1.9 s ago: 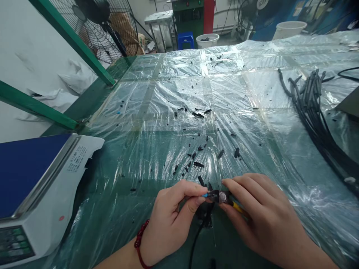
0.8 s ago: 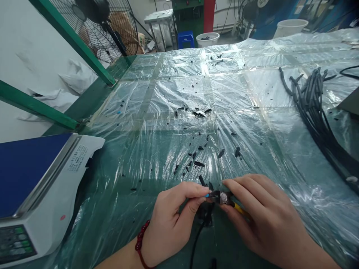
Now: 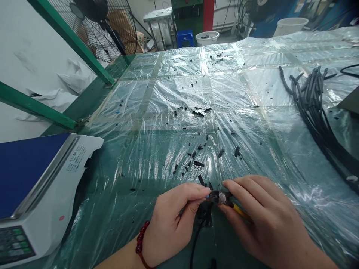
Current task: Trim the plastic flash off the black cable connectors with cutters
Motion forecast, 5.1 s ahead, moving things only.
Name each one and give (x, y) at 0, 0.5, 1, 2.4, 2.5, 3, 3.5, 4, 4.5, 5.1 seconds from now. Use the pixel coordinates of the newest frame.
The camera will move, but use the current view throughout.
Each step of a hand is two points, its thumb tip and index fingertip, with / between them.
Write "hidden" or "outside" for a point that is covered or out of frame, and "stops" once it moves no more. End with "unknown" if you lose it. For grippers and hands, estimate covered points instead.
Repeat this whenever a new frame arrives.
left hand: (197, 199)/(211, 196) (198, 200)/(211, 197) (198, 199)/(212, 196) (197, 198)/(207, 197) (198, 198)/(208, 199) (202, 197)/(209, 197) (205, 188)/(210, 195) stops
right hand: (227, 203)/(224, 189) (227, 204)/(223, 189) (227, 204)/(223, 188) (227, 206)/(224, 197) (227, 207)/(224, 198) (225, 206)/(224, 198) (229, 205)/(229, 196) (230, 209)/(226, 194) stops

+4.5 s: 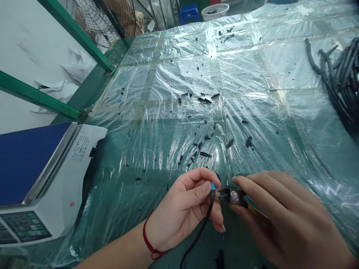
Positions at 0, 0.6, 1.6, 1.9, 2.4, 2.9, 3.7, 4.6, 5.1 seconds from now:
yellow-handled cutters: (240, 199) (240, 200) (243, 178) (241, 202) (246, 214) (243, 215) (241, 212) (247, 211) (246, 208)
black cable with blue-tipped connector: (203, 226) (205, 227) (200, 246) (199, 263) outside outside (198, 266) (202, 262) (204, 257)
left hand: (210, 180)/(219, 187) (212, 181)/(221, 189) (210, 193)/(209, 189) (216, 194)/(210, 180) (221, 203)/(223, 196) (221, 210)/(222, 202) (220, 200)/(223, 196) (224, 208)/(227, 191) (222, 200)/(223, 189)
right hand: (239, 203)/(236, 188) (241, 205)/(235, 187) (229, 181)/(231, 178) (230, 208)/(228, 193) (241, 215)/(241, 194) (237, 214)/(234, 191) (239, 217)/(237, 205) (243, 212)/(241, 191) (242, 210)/(240, 191)

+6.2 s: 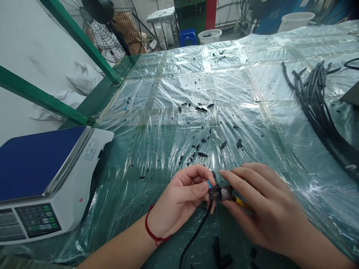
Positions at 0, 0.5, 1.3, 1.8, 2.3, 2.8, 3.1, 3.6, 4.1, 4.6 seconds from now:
right hand: (227, 197)/(222, 175) (228, 201)/(221, 180) (230, 196)/(225, 179) (229, 198)/(223, 176) (229, 199)/(220, 177) (229, 202)/(222, 184) (228, 199)/(223, 182) (227, 199)/(219, 175) (229, 200)/(221, 181) (228, 198)/(223, 185)

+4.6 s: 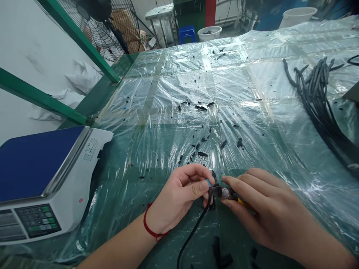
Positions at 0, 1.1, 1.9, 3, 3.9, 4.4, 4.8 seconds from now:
black cable with blue-tipped connector: (197, 225) (198, 225) (199, 225) (200, 219) (201, 220) (207, 225) (210, 223)
left hand: (213, 182)/(213, 183) (213, 183)/(214, 184) (214, 184)/(214, 184) (213, 183)/(213, 183) (212, 180)/(212, 181) (209, 196)/(221, 195) (210, 193)/(221, 191)
right hand: (228, 199)/(223, 185) (229, 201)/(220, 178) (228, 200)/(220, 181) (228, 198)/(221, 186) (229, 198)/(226, 190) (232, 198)/(227, 179) (234, 197)/(229, 180)

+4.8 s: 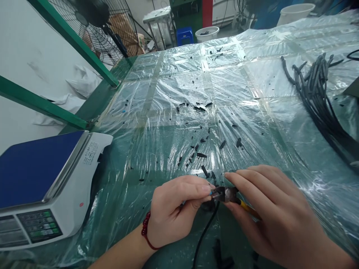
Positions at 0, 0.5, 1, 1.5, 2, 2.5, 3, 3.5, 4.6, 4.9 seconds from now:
yellow-handled cutters: (233, 197) (233, 196) (231, 196) (231, 196) (229, 196) (230, 194) (231, 195) (232, 195) (228, 195) (225, 192)
black cable with blue-tipped connector: (207, 226) (206, 226) (204, 226) (207, 227) (202, 231) (204, 228) (208, 224) (206, 223) (200, 226) (198, 228)
left hand: (208, 196)/(218, 194) (207, 197)/(218, 194) (207, 195)/(218, 192) (208, 196)/(214, 195) (201, 194)/(211, 194) (200, 189)/(209, 193) (205, 192)/(214, 191) (206, 192)/(216, 192) (204, 196)/(211, 199) (205, 194)/(208, 196)
right hand: (233, 199)/(228, 181) (232, 198)/(226, 183) (232, 199)/(228, 192) (229, 197)/(228, 195) (227, 198)/(231, 201) (230, 198)/(227, 186) (231, 197)/(227, 185) (231, 198)/(225, 184) (227, 198)/(224, 190) (223, 193)/(223, 188)

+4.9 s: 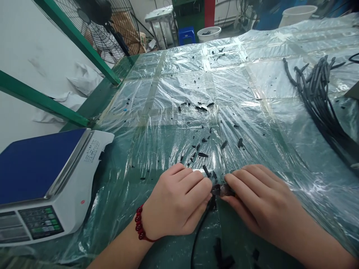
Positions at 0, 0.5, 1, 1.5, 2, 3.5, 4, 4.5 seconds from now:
yellow-handled cutters: (227, 191) (235, 200) (233, 194) (233, 192) (230, 193) (230, 188) (227, 196) (219, 195)
black cable with blue-tipped connector: (200, 226) (213, 233) (208, 226) (207, 222) (207, 224) (212, 223) (195, 231) (187, 234)
left hand: (208, 192)/(210, 195) (212, 194)/(208, 205) (210, 191)/(210, 198) (211, 190)/(210, 196) (215, 193)/(208, 200) (209, 193)/(211, 194) (211, 206)/(214, 200) (207, 182)/(206, 191)
right hand: (225, 192)/(225, 187) (234, 201)/(234, 199) (232, 195)/(229, 185) (232, 194)/(231, 182) (229, 196)/(226, 186) (230, 192)/(225, 181) (227, 198)/(222, 183) (223, 198)/(217, 184)

